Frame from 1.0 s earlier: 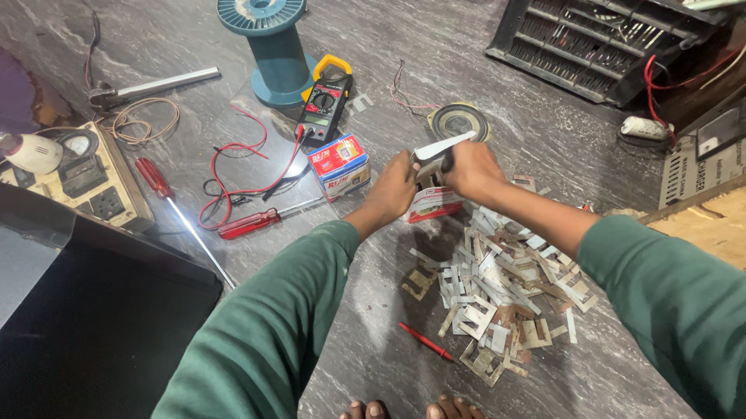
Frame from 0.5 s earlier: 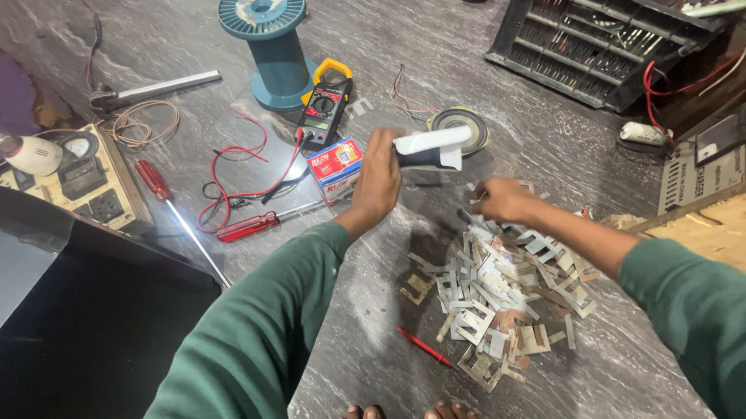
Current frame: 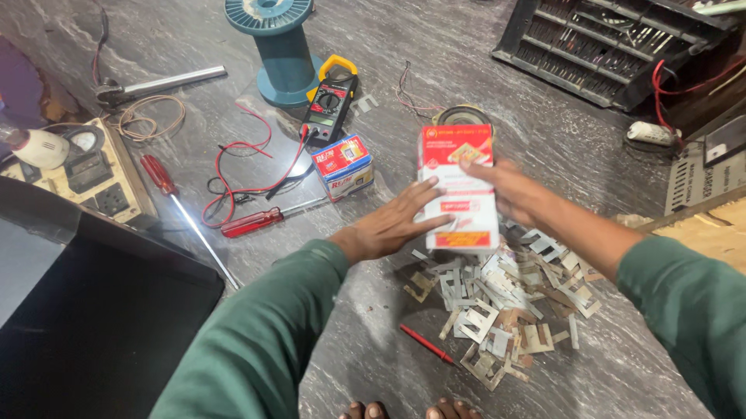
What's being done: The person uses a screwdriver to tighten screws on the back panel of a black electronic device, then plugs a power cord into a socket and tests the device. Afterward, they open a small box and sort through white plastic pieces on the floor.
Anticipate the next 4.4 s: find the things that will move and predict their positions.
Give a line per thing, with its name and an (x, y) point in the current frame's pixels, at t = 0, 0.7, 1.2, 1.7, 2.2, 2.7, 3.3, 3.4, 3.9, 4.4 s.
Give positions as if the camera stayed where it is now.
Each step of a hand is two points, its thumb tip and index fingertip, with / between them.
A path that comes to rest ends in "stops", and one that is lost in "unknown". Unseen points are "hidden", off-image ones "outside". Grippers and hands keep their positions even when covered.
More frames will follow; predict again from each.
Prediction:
red and white cardboard box: (458, 189) (467, 174) (406, 210) (434, 202) (348, 233) (293, 247) stops
small gray E-shaped plate: (365, 102) (365, 102) (365, 102) (365, 102) (365, 102) (365, 102) (372, 106) (383, 131) (416, 192) (423, 206)
left hand: (415, 225)/(455, 217) (405, 211)/(445, 195) (373, 190)/(379, 183) (449, 259)/(452, 194) (354, 285)/(367, 248) (415, 197)/(398, 176) (421, 171)/(385, 148) (411, 171)/(389, 147) (401, 204)/(411, 177) (413, 215)/(409, 191)
right hand: (463, 164)/(454, 164) (481, 158)/(477, 148) (444, 244)/(435, 233) (432, 268)/(422, 256) (438, 233)/(438, 229) (392, 157)/(384, 125) (376, 130)/(370, 110) (393, 146)/(385, 119) (429, 201)/(420, 190) (438, 248)/(429, 217)

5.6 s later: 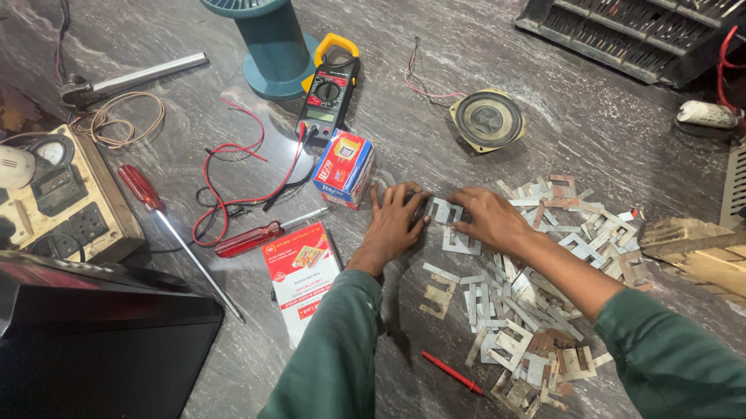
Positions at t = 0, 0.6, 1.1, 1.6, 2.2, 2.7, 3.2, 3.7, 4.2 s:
small gray E-shaped plate: (460, 241) (456, 238) (450, 216) hidden hidden hidden hidden hidden hidden
rusty E-shaped plate: hidden hidden hidden hidden hidden hidden (485, 234) (481, 234) (452, 211)
left hand: (427, 219)/(427, 194) (428, 219)/(429, 194) (428, 220)/(429, 196) (418, 218)/(426, 195) (412, 215)/(413, 189) (435, 227)/(433, 198) (435, 230)/(433, 206) (434, 236)/(427, 209) (435, 240)/(422, 205)
right hand: (453, 226)/(452, 199) (460, 251)/(476, 219) (456, 233)/(474, 212) (445, 231)/(461, 209) (443, 230)/(449, 198) (442, 232)/(444, 201) (523, 208)/(511, 197) (483, 242)/(489, 218) (471, 204)/(467, 202)

